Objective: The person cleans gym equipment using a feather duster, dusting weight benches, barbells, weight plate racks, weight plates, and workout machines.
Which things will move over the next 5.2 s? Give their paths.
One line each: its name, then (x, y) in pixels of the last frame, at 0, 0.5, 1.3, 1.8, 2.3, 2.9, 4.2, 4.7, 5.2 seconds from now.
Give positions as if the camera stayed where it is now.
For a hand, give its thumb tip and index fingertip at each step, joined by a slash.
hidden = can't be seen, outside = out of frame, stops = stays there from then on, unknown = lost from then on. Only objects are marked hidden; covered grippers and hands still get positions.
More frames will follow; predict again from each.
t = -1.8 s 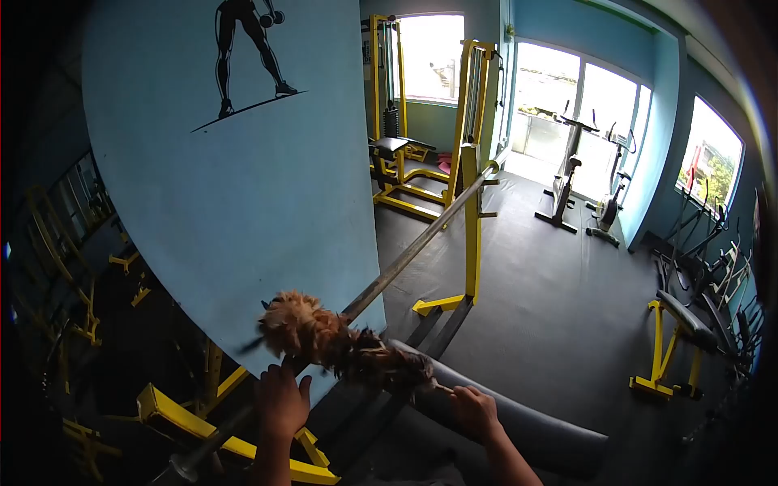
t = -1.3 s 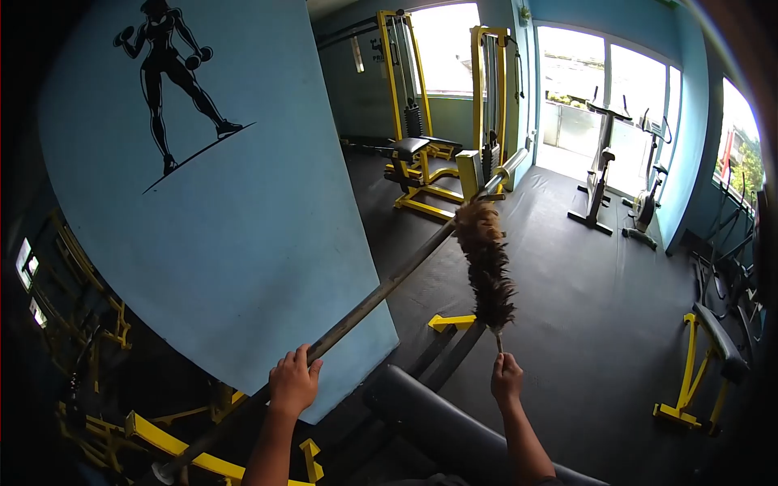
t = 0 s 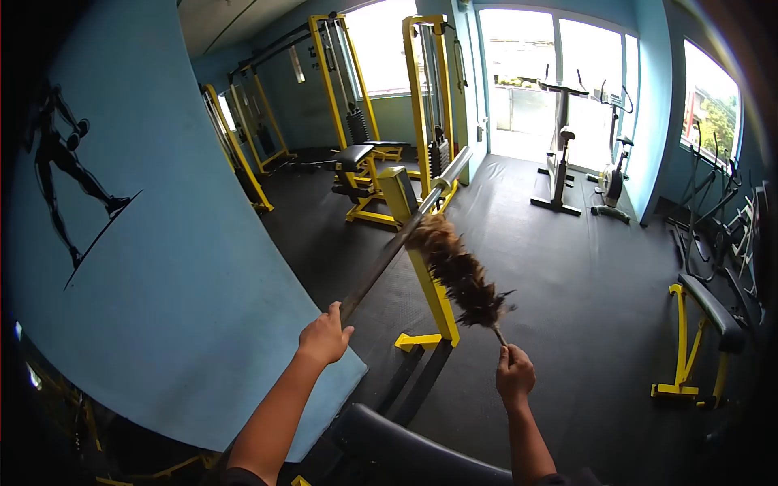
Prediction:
brown feather duster: (462, 277) (474, 201) (473, 276) (416, 248) (404, 234) (449, 334) (430, 416) (418, 437) (427, 399)
left hand: (350, 329)/(335, 306) (361, 306)/(345, 295) stops
right hand: (508, 350)/(507, 352) (515, 260)/(517, 267) (489, 343)/(487, 350) (475, 314)/(475, 304) (445, 304)/(447, 298) (489, 370)/(488, 365) (436, 449)/(435, 450) outside (473, 434)/(470, 424)

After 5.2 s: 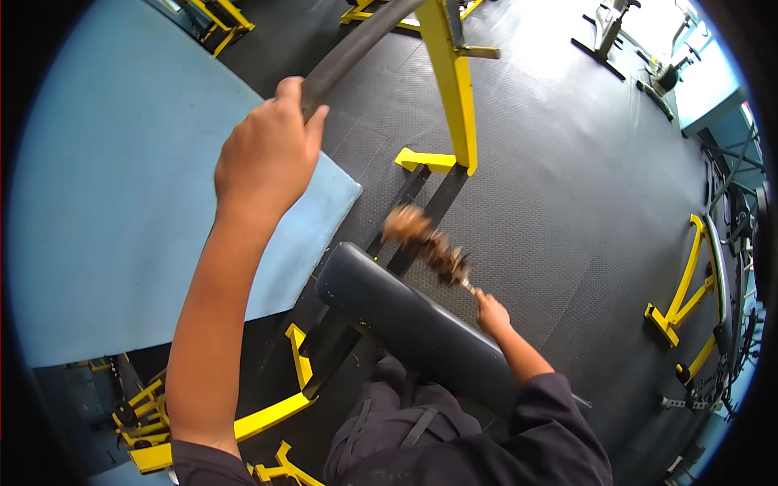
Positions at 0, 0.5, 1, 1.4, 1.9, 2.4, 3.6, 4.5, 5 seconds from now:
brown feather duster: (432, 248) (351, 346) (332, 390) (319, 426) (323, 455) (327, 389) (249, 478) (229, 464) (285, 452)
left hand: (320, 110)/(289, 94) (275, 203)/(251, 157) (183, 448)/(166, 439) (183, 457)/(168, 453) (183, 456)/(169, 453) (183, 458)/(168, 455) (175, 484)/(174, 477) stops
right hand: (481, 307)/(480, 291) (415, 387)/(410, 374) (380, 424)/(377, 413) (362, 454)/(365, 449) (344, 455)/(350, 451) (345, 396)/(351, 389) outside outside (306, 468)/(306, 467)

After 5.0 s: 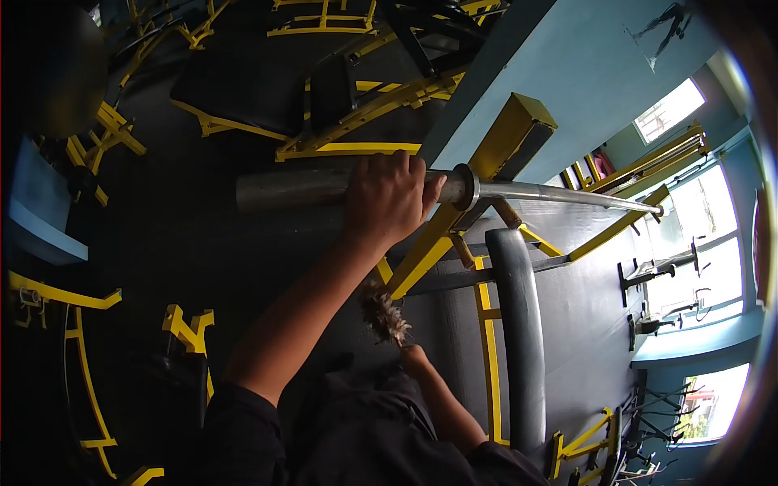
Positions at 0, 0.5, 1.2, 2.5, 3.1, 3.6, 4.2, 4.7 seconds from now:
brown feather duster: (385, 316) (395, 325) (475, 331) (519, 294) (537, 403) (532, 422) (546, 452) (535, 378)
left hand: (438, 179)/(406, 178) (439, 180)/(410, 175) (545, 297)/(549, 283) (502, 295)/(505, 284) (512, 314)/(517, 305) (530, 352)/(531, 341) (533, 374)/(532, 359) (401, 396)/(388, 383)
right hand: (401, 349)/(395, 349) (391, 370)/(384, 367) (461, 388)/(460, 384) (508, 340)/(507, 339) (511, 397)/(507, 399) (504, 443)/(502, 443) (521, 458)/(517, 458) (509, 423)/(511, 422)

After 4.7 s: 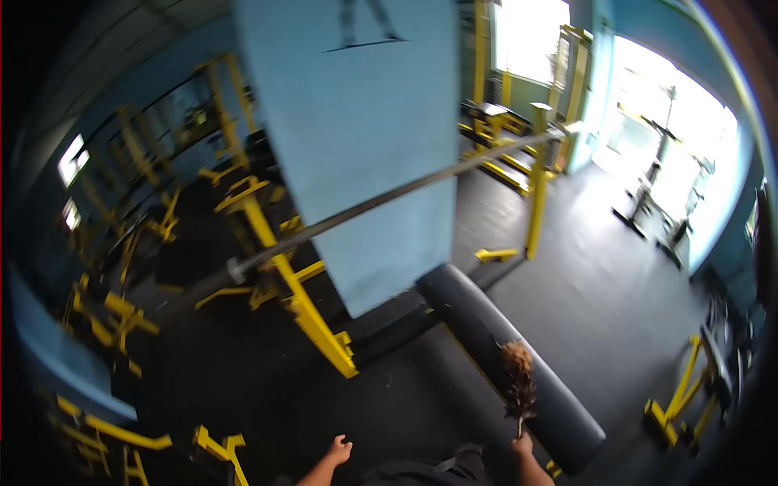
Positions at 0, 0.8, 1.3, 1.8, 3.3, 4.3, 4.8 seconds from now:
brown feather duster: (519, 384) (319, 392) (224, 372) hidden (72, 309) (69, 324) (72, 339)
left hand: (352, 444)/(342, 436) outside (194, 453)/(199, 456) (164, 395)/(167, 399) (124, 373)/(127, 377) (80, 319)/(76, 319) (74, 338)/(73, 337)
right hand: (511, 441)/(516, 439) (334, 409)/(339, 407) (244, 393)/(246, 389) (196, 337)/(199, 334) (85, 300)/(84, 300) (68, 318)/(68, 319) (74, 325)/(74, 326)

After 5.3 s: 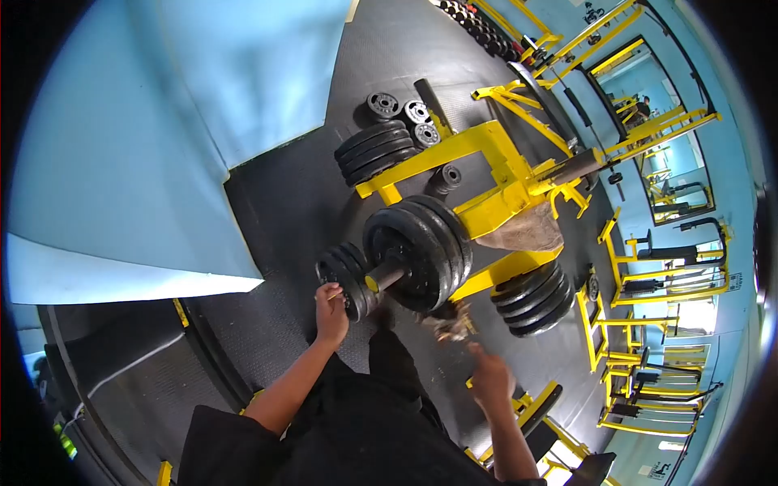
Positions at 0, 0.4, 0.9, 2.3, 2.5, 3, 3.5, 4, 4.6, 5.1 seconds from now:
brown feather duster: (449, 323) (356, 274) (313, 277) (485, 338) (538, 331) (584, 327) (570, 310) (532, 353) (600, 332) (580, 310)
left hand: (335, 295)/(332, 286) (327, 268)/(325, 258) (303, 348)/(294, 336) (402, 313)/(393, 294) (435, 313)/(401, 297) (549, 337)/(554, 308) (563, 325)/(574, 305) (579, 321)/(578, 298) (587, 331)/(577, 311) (580, 317)/(576, 300)
right hand: (477, 370)/(467, 349) (394, 340)/(392, 324) (344, 309)/(344, 304) (492, 405)/(488, 401) (524, 411)/(525, 406) (569, 389)/(570, 385) (566, 358)/(562, 359) (559, 380)/(555, 377) (617, 330)/(618, 328) (606, 315)/(605, 313)

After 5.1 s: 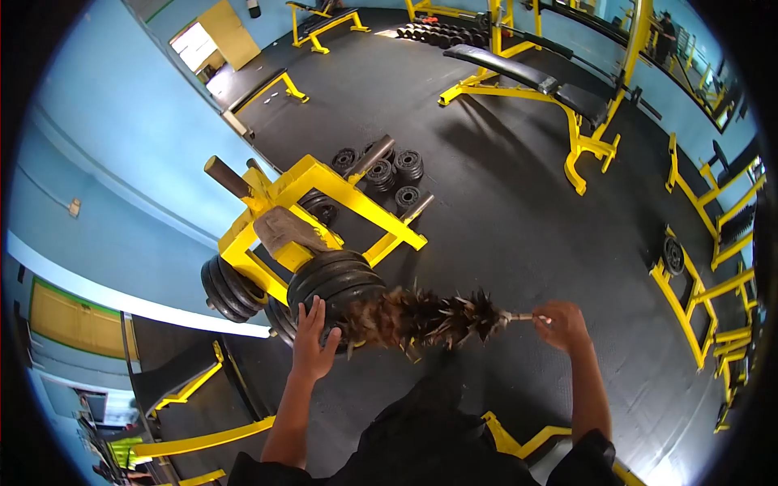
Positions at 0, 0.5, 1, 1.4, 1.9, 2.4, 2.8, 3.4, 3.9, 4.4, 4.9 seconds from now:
brown feather duster: (432, 320) (362, 352) (461, 235) (469, 143) (455, 130) (411, 111) (357, 114) (287, 158) (258, 206) (306, 173) (297, 193)
left hand: (337, 328)/(324, 302) (344, 303)/(332, 287) (412, 217)/(400, 215) (432, 238)/(432, 241) (425, 165)/(427, 171) (409, 157)/(414, 163) (379, 146)/(379, 157) (315, 171)/(318, 183) (289, 196)/(286, 215) stops
right hand: (540, 321)/(539, 316) (449, 326)/(446, 321) (534, 218)/(533, 219) (533, 154)/(534, 159) (502, 127)/(507, 131) (448, 99)/(452, 103) (390, 93)/(393, 96) (304, 130)/(300, 138) (267, 183)/(266, 190) (300, 153)/(302, 156) (317, 149)/(321, 152)

